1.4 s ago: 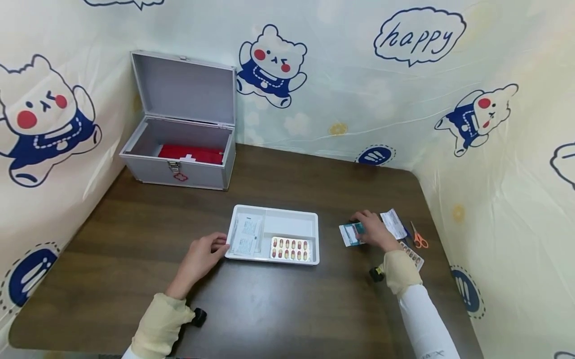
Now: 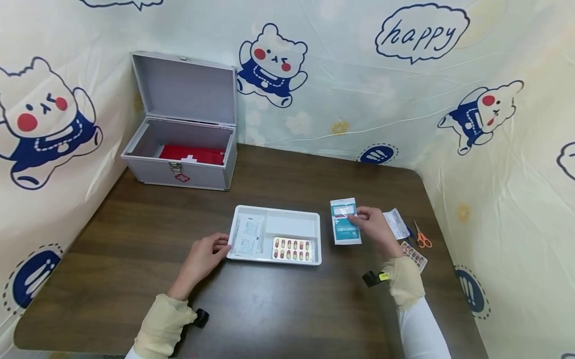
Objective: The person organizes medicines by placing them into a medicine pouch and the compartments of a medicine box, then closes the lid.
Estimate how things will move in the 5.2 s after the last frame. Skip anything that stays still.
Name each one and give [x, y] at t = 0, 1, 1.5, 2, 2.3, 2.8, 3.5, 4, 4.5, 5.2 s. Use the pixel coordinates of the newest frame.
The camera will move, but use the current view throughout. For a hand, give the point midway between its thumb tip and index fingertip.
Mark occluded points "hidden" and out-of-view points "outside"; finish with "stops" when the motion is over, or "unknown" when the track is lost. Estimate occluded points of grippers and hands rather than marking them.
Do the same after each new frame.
teal and white packet: [345, 221] [297, 222] [275, 226] [256, 228] [250, 229] [247, 235] stops
white bandage strip packet: [396, 223] [396, 223] [396, 223] [396, 223] [396, 223] [396, 223] [396, 223] [394, 223] [390, 223] [377, 217]
right hand: [341, 216] [293, 215] [271, 219] [253, 221] [249, 221] [253, 226] [336, 214] [390, 215] [390, 219] [375, 213]

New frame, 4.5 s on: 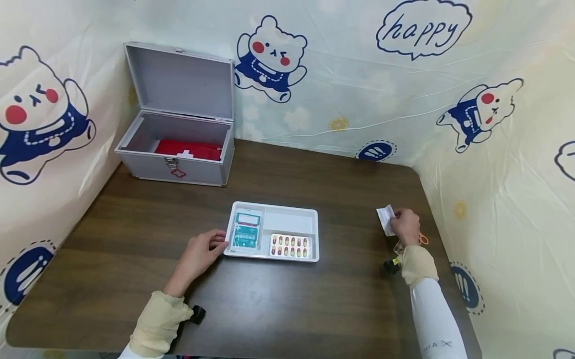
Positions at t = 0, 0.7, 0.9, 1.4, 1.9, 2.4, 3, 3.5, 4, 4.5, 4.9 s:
white bandage strip packet: [387, 220] [375, 214] [364, 214] [336, 214] [301, 216] [278, 216] [262, 216] [246, 222] [250, 226] stops
right hand: [387, 217] [372, 211] [362, 209] [332, 208] [293, 212] [266, 217] [250, 216] [239, 225] [243, 221] [283, 224] [346, 227]

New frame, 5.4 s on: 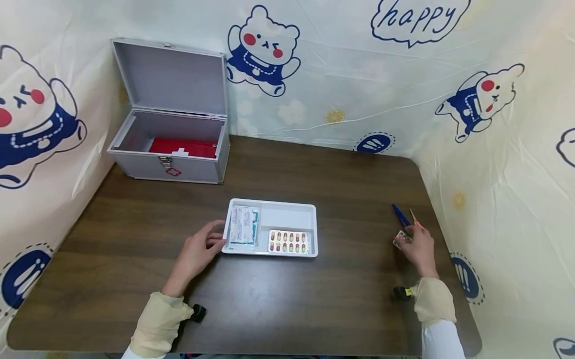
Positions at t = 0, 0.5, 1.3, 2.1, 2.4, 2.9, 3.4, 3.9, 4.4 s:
capsule blister pack: [402, 240] [401, 239] [394, 250] [334, 226] [305, 228] [290, 237] stops
right hand: [394, 235] [392, 238] [385, 237] [323, 218] [293, 222] [277, 229] [273, 235] [284, 227] [340, 203]

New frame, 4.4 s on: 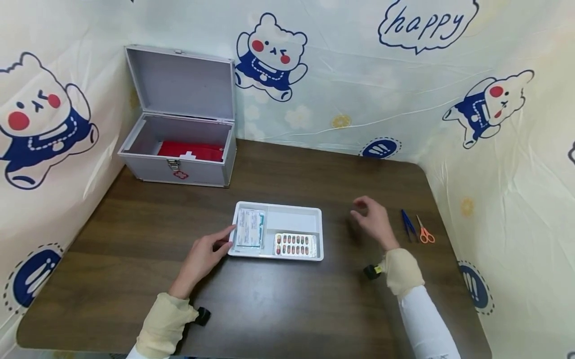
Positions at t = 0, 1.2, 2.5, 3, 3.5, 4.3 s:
blue tweezers: [409, 224] [406, 220] [344, 212] [322, 211] [298, 213] [287, 227]
right hand: [345, 208] [399, 225] [336, 214] [312, 213] [289, 217] [280, 225]

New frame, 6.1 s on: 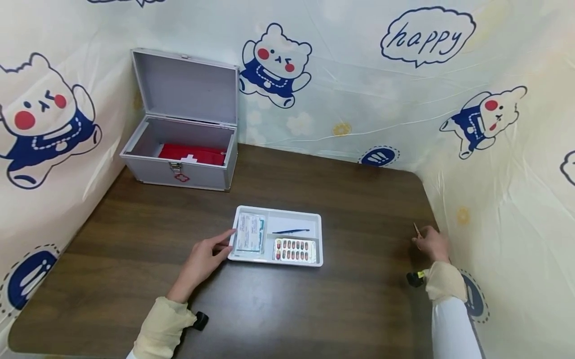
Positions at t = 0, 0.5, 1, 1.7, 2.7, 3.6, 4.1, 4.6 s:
orange-handled scissors: [420, 234] [421, 236] [411, 236] [398, 227] [364, 216] [325, 215] [303, 216] [296, 224]
right hand: [412, 236] [410, 241] [408, 240] [390, 229] [353, 219] [315, 218] [294, 220] [286, 226]

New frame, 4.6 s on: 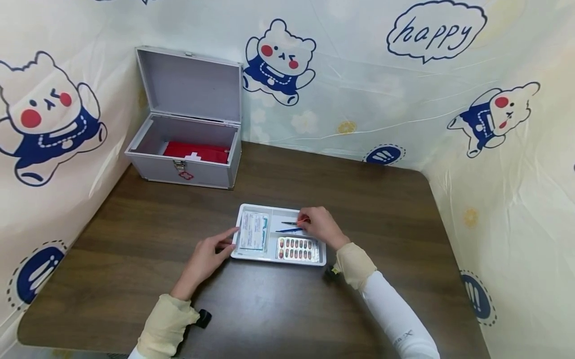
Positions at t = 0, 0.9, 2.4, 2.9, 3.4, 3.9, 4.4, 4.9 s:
white bandage strip packet: [253, 230] [253, 230] [255, 232] [288, 213] [288, 192] [262, 194] [253, 199] [253, 199]
capsule blister pack: [296, 248] [296, 248] [299, 255] [333, 245] [339, 224] [314, 216] [300, 216] [294, 216]
blue tweezers: [293, 230] [293, 230] [297, 234] [332, 224] [339, 202] [314, 196] [303, 199] [301, 200]
orange-handled scissors: [299, 223] [302, 223] [305, 228] [340, 219] [345, 196] [320, 189] [310, 192] [306, 194]
white compartment tray: [279, 234] [279, 234] [281, 239] [316, 227] [319, 204] [294, 200] [284, 204] [284, 205]
silver medicine box: [186, 139] [186, 139] [191, 143] [210, 150] [260, 179] [287, 191] stops
left hand: [227, 238] [227, 237] [129, 153] [151, 163] [199, 193] [221, 205] stops
right hand: [289, 225] [316, 230] [316, 246] [350, 237] [357, 215] [333, 204] [321, 204] [320, 209]

